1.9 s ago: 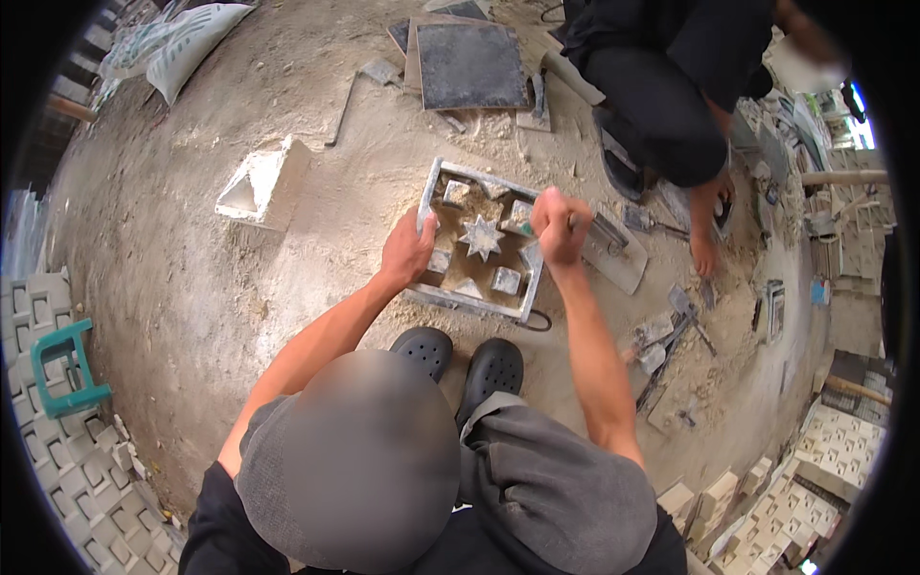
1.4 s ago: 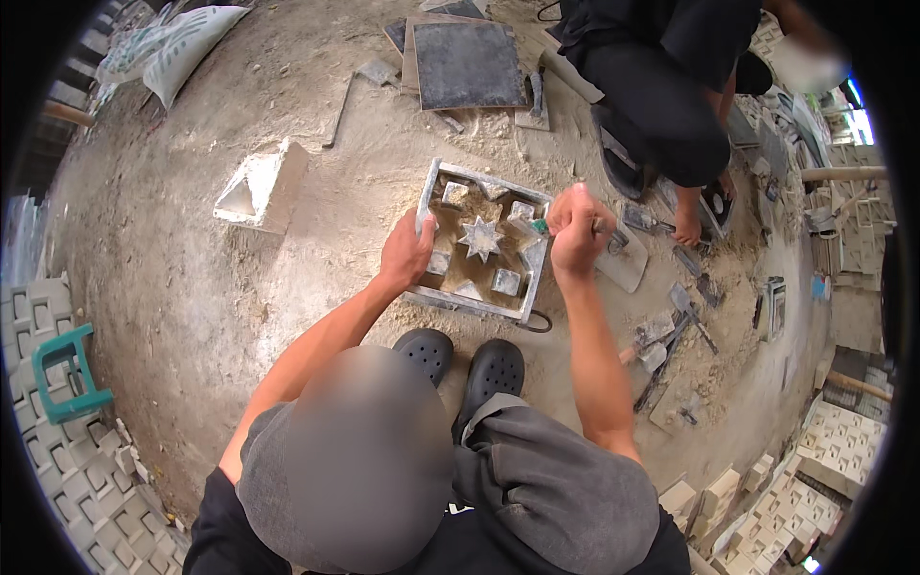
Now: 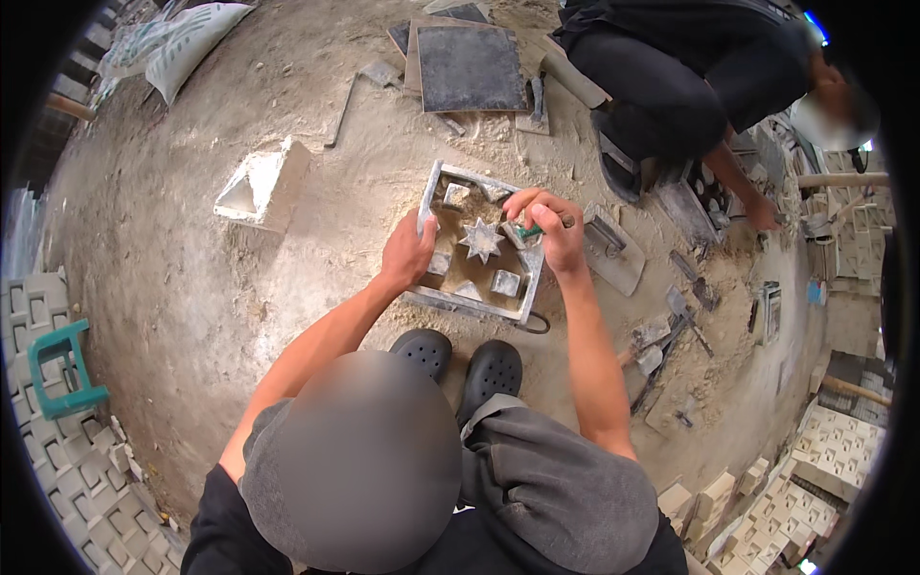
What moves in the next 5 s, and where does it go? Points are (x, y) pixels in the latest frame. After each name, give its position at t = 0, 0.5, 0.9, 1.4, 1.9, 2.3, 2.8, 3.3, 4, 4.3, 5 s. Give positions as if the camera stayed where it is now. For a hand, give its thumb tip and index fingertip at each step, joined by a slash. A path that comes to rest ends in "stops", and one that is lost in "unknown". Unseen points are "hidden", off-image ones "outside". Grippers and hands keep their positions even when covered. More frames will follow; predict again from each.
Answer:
green-handled paintbrush: (533, 230) (533, 240) (534, 245) (535, 247) (553, 240) (552, 228) (532, 210) (526, 201) (503, 198) (511, 192) (497, 197)
right hand: (535, 201)/(532, 225) (541, 212)/(537, 242) (557, 219)/(552, 253) (563, 208)/(548, 239) (600, 195)/(582, 231) (597, 179)/(589, 223) (563, 162)/(561, 203) (548, 150)/(550, 195) (521, 136)/(517, 188) (532, 127)/(529, 175) (496, 155)/(498, 191)

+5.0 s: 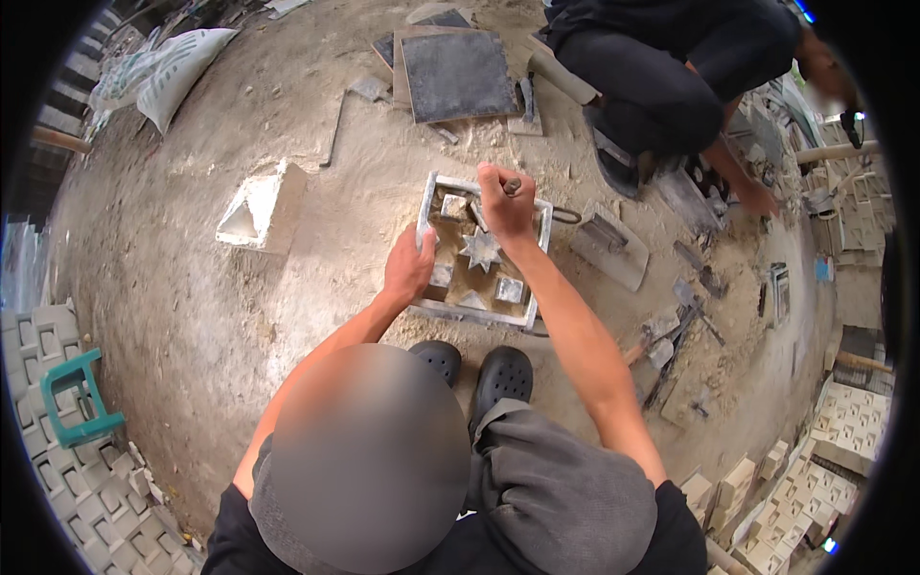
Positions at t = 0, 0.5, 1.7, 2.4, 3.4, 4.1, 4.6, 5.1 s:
green-handled paintbrush: (492, 204) (494, 204) (478, 189) (485, 195) (520, 193) (502, 192) (523, 182) (510, 201)
right hand: (487, 162)/(492, 198) (481, 169)/(491, 202) (456, 159)/(468, 188) (469, 167)/(480, 195) (526, 140)/(536, 184) (540, 141)/(534, 191) (558, 123)/(549, 176) (551, 150)/(537, 194)

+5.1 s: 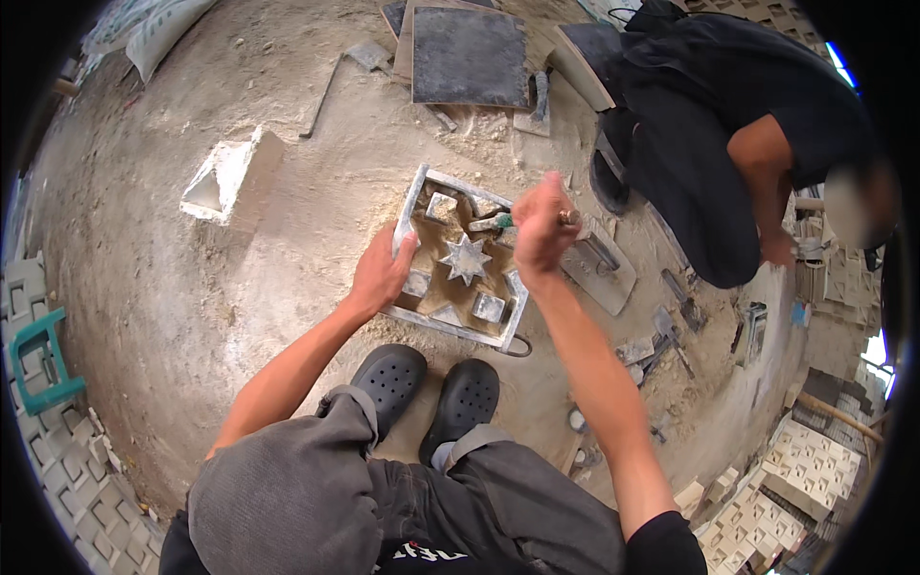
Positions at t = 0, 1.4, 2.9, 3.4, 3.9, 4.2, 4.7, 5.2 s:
green-handled paintbrush: (506, 220) (530, 220) (526, 214) (498, 226) (509, 223) (498, 222) stops
right hand: (565, 170)/(538, 217) (514, 184)/(531, 229) (547, 166)/(537, 216) (515, 176)/(510, 222) (535, 170)/(524, 221) (511, 172)/(508, 216) (480, 184)/(483, 217) (497, 176)/(506, 218)

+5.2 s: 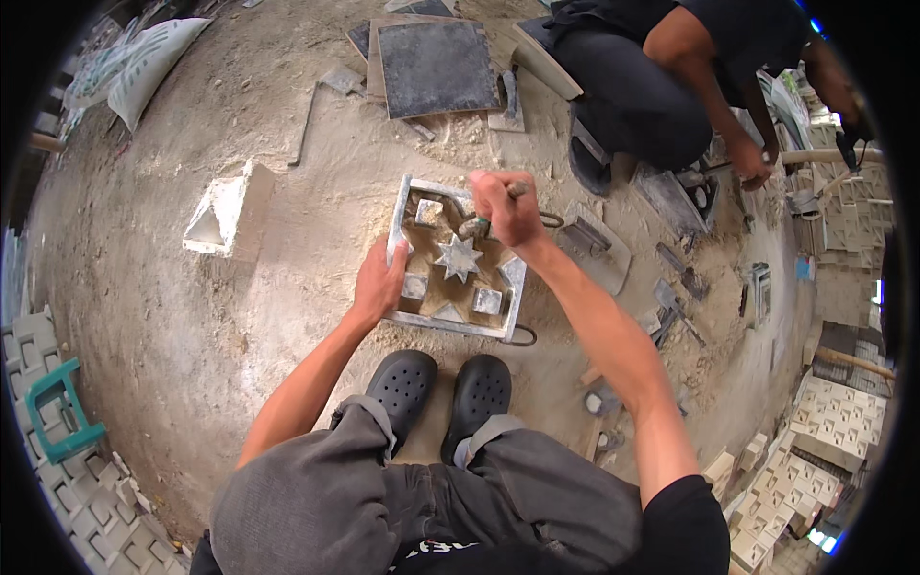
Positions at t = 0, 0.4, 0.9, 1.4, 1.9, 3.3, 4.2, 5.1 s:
green-handled paintbrush: (487, 217) (491, 214) (487, 225) (487, 222) (512, 207) (499, 220) (517, 230) (530, 246)
right hand: (479, 175)/(493, 213) (493, 174)/(499, 212) (477, 187)/(494, 218) (469, 199)/(485, 220) (539, 136)/(537, 191) (504, 165)/(507, 209) (523, 204)/(533, 240) (537, 216)/(542, 255)

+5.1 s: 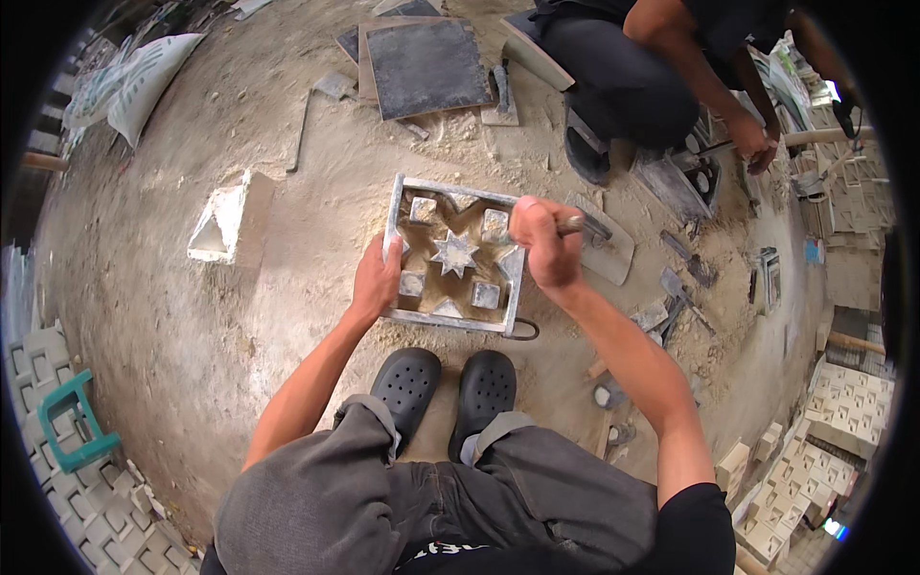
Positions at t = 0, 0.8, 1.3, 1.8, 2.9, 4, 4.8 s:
green-handled paintbrush: (517, 233) (496, 223) (466, 211) (477, 194) (473, 198) (443, 213) (467, 205)
right hand: (522, 203)/(531, 242) (507, 176)/(516, 216) (472, 169)/(491, 206) (491, 147)/(514, 188) (478, 129)/(495, 166) (451, 157)/(463, 198) (468, 162)/(457, 192)

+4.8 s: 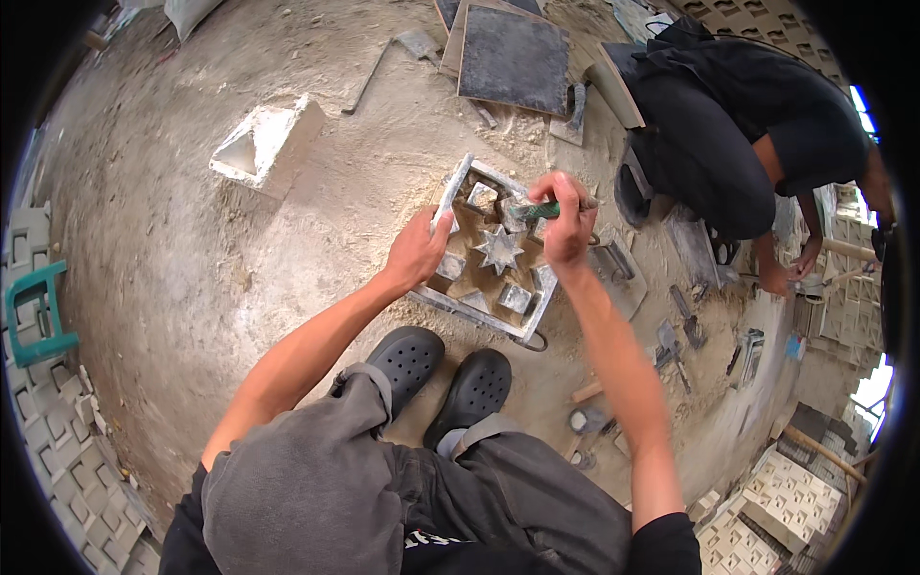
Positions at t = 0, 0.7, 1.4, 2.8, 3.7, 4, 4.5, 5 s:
green-handled paintbrush: (543, 211) (537, 193) (521, 222) (532, 192) (526, 190) (528, 206) (543, 187) (542, 208)
left hand: (449, 214)/(442, 215) (273, 177)/(293, 208) (401, 300)/(364, 203) (359, 495)/(378, 454) (368, 515)/(393, 474) (369, 518)/(401, 477) (377, 532)/(410, 492) (392, 540)/(433, 493)
right hand: (559, 173)/(538, 196) (557, 135)/(556, 188) (546, 155)/(538, 191) (560, 135)/(552, 174) (554, 128)/(551, 174) (561, 151)/(551, 186) (584, 140)/(583, 189) (577, 154)/(572, 200)

